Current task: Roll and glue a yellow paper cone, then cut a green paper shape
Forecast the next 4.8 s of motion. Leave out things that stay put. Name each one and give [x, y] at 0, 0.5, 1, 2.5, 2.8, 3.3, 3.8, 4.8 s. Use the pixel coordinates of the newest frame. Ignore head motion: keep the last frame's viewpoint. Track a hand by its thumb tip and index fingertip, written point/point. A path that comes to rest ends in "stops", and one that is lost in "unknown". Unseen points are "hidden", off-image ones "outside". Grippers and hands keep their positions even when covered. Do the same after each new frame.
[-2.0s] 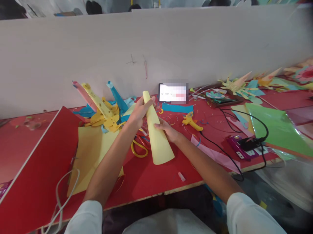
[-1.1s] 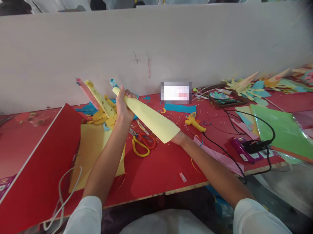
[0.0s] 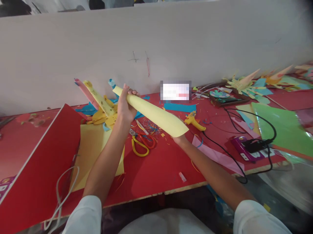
yellow paper cone: [154, 114] [149, 117] [149, 116] [148, 115] [148, 117] [149, 118] [146, 122] [148, 117]
left hand: [126, 79]/[127, 89] [129, 81]/[127, 89] [130, 80]/[129, 88] [128, 79]/[125, 86] [133, 82]/[129, 92] [133, 82]/[128, 92] [135, 83]/[131, 91] [132, 80]/[128, 89]
right hand: [167, 119]/[164, 114] [165, 126]/[160, 115] [163, 125]/[161, 118] [166, 120]/[162, 116] [165, 123]/[161, 116] [166, 122]/[162, 114] [160, 134]/[152, 123] [165, 130]/[158, 117]

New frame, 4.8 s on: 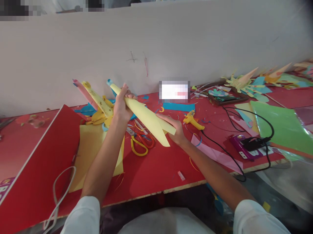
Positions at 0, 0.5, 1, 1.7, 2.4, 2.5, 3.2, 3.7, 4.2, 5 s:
left hand: [129, 80]/[126, 89] [133, 82]/[129, 94] [134, 84]/[130, 94] [128, 79]/[126, 88] [134, 84]/[131, 94] [135, 84]/[130, 95] [135, 82]/[130, 95] [132, 81]/[127, 94] [135, 83]/[129, 94] [136, 83]/[129, 94]
right hand: [163, 129]/[156, 116] [158, 131]/[154, 116] [158, 133]/[153, 119] [162, 121]/[158, 115] [161, 133]/[155, 120] stops

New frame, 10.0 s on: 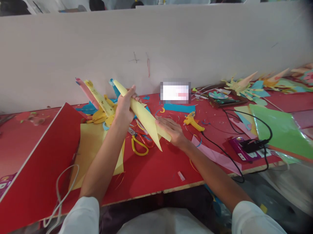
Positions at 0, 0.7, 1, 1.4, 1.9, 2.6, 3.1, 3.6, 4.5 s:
yellow paper cone: [143, 116] [140, 115] [135, 120] [155, 128] [157, 129] [160, 132] [163, 130] [159, 129] [159, 127]
left hand: [139, 83]/[131, 92] [135, 82]/[128, 90] [131, 81]/[124, 88] [166, 101]/[155, 104] [170, 104]/[160, 102] [176, 112]/[167, 105] [178, 115]/[174, 109] [169, 108]/[164, 109] [172, 109]/[164, 107]
right hand: [162, 130]/[156, 121] [163, 131]/[156, 121] [164, 124]/[157, 115] [156, 126]/[152, 118] [154, 125]/[152, 120] [158, 122]/[156, 116] [163, 118]/[162, 114] [158, 122]/[158, 112] [160, 120]/[156, 115]

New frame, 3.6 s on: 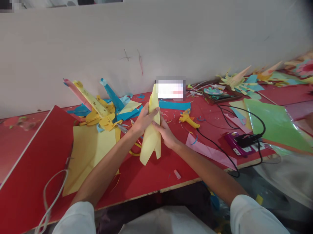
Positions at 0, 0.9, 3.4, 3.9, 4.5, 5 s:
yellow paper cone: [153, 129] [153, 126] [152, 141] stops
yellow hot glue gun: [187, 118] [187, 118] hidden [167, 117] stops
left hand: [161, 107]/[157, 108] [164, 108]/[157, 106] [161, 124]/[156, 123] stops

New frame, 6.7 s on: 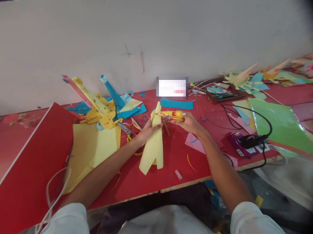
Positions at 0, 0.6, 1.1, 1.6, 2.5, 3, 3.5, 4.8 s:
yellow hot glue gun: [174, 115] [173, 115] [174, 116] [174, 115] [172, 118] [177, 115] [193, 121] [176, 113]
right hand: [170, 121]/[171, 119] [168, 121]/[170, 121] [169, 121]/[170, 120] [169, 120]/[171, 120] [167, 121]/[169, 122] [172, 119]/[172, 119] [195, 126]/[195, 120] [177, 116]/[177, 121]

